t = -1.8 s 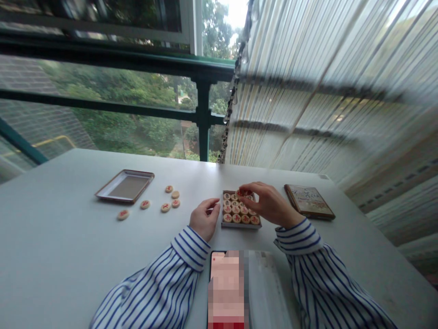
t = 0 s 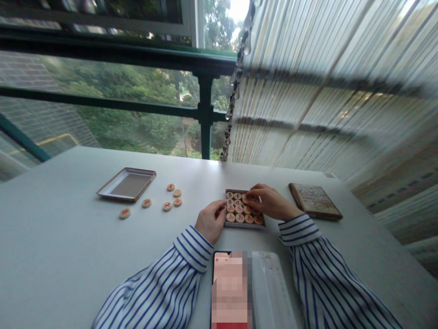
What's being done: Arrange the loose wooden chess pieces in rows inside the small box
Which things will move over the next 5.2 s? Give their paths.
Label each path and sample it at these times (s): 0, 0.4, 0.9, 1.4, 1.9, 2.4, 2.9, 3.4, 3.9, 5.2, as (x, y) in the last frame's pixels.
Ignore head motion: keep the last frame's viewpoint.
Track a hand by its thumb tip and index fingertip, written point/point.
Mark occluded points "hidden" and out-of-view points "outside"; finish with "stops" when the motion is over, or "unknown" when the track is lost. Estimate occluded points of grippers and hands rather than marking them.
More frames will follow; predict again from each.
left hand: (225, 209)/(229, 202) (225, 209)/(229, 202) (226, 209)/(229, 202) (226, 209)/(229, 203) (225, 210)/(229, 203) (226, 210)/(229, 203) (226, 210)/(229, 204) (221, 205)/(222, 198) (175, 193)/(175, 187) (156, 198)/(156, 189)
right hand: (247, 201)/(245, 198) (247, 202)/(245, 199) (247, 202)/(245, 199) (248, 200)/(244, 200) (249, 202)/(244, 201) (249, 202)/(244, 201) (251, 196)/(246, 195) (251, 189)/(246, 189) (240, 194)/(235, 194) (194, 204)/(192, 203)

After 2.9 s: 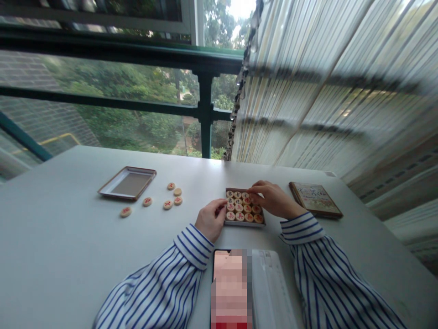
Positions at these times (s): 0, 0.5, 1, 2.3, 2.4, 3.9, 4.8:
round wooden chess piece: (147, 201) (147, 201) hidden (152, 195) (155, 195) (206, 188) (226, 196)
left hand: (226, 209)/(229, 202) (221, 203)/(222, 197) (175, 192)/(176, 186) (157, 196)/(157, 188) (161, 195)/(160, 187) (212, 190)/(209, 178) (229, 202)/(227, 190)
right hand: (251, 195)/(246, 194) (251, 188)/(246, 187) (240, 193)/(235, 192) (194, 203)/(193, 201) (199, 201)/(196, 199) (233, 190)/(228, 187) (237, 190)/(235, 193)

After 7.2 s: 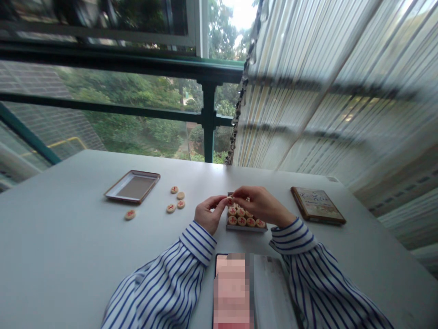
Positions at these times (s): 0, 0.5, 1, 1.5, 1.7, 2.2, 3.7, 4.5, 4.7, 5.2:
round wooden chess piece: (231, 199) (229, 200) (230, 200) (230, 201) (230, 200) (230, 198) (237, 194) (240, 196) (240, 198) (240, 200)

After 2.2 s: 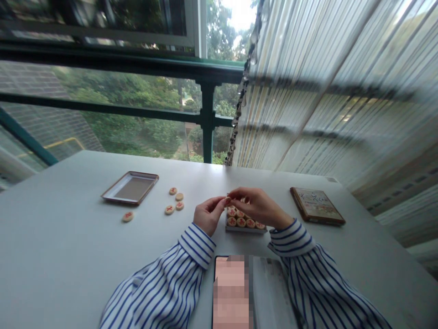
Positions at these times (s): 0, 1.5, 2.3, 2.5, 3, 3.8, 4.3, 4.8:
round wooden chess piece: (229, 199) (236, 196) (240, 197) stops
left hand: (227, 201)/(228, 199) (224, 202)/(224, 200) (228, 210)/(228, 203) stops
right hand: (232, 202)/(226, 200) (236, 199)/(233, 194) (241, 199)/(238, 197) (241, 200)/(238, 198) (240, 203)/(238, 201) (240, 204)/(237, 203) stops

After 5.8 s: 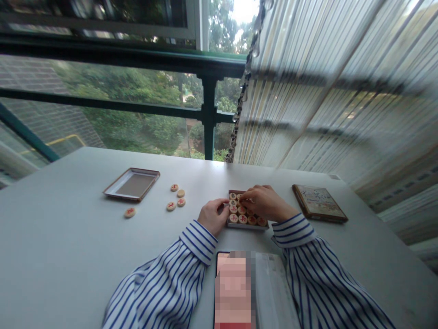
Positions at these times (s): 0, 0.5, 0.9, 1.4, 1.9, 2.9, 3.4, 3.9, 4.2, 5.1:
left hand: (229, 207)/(230, 202) (229, 207)/(230, 202) (229, 207)/(230, 202) (229, 207)/(230, 202) (232, 209)/(230, 200) (232, 228)/(232, 198) (231, 226)/(230, 198) (226, 207)/(224, 200) (224, 206)/(223, 206) (162, 187)/(162, 187)
right hand: (245, 202)/(241, 203) (252, 199)/(247, 197) (251, 202)/(248, 204) (252, 200)/(248, 201) (258, 192)/(254, 187) (266, 230)/(263, 205) (263, 229)/(261, 205) (267, 216)/(266, 205) (269, 214)/(266, 206) (271, 214)/(267, 206)

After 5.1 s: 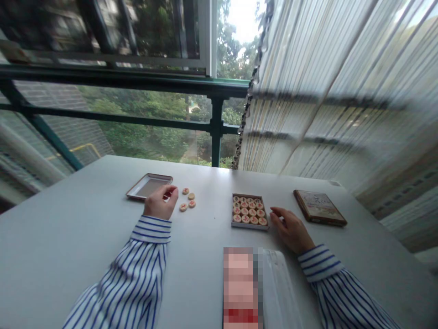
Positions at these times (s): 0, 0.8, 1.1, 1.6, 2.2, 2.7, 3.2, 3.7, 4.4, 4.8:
round wooden chess piece: (192, 204) (192, 204) (192, 204) (191, 203) (195, 198) (210, 200) (229, 197) (233, 205) (235, 205) (236, 199)
left hand: (177, 190)/(177, 189) (195, 208)/(194, 198) (196, 208)/(195, 198) (193, 204)/(194, 198) (197, 200)/(196, 194) (211, 202)/(209, 196) (232, 201)/(228, 193) (234, 208)/(230, 200) (235, 209)/(233, 202) (232, 205)/(232, 200)
right hand: (273, 215)/(270, 209) (225, 199)/(223, 197) (223, 205)/(219, 202) (223, 205)/(219, 202) (227, 202)/(223, 199) (239, 193)/(235, 191) (245, 190)/(242, 190) (240, 202)/(237, 205) (237, 203)/(233, 206) (238, 198)/(235, 200)

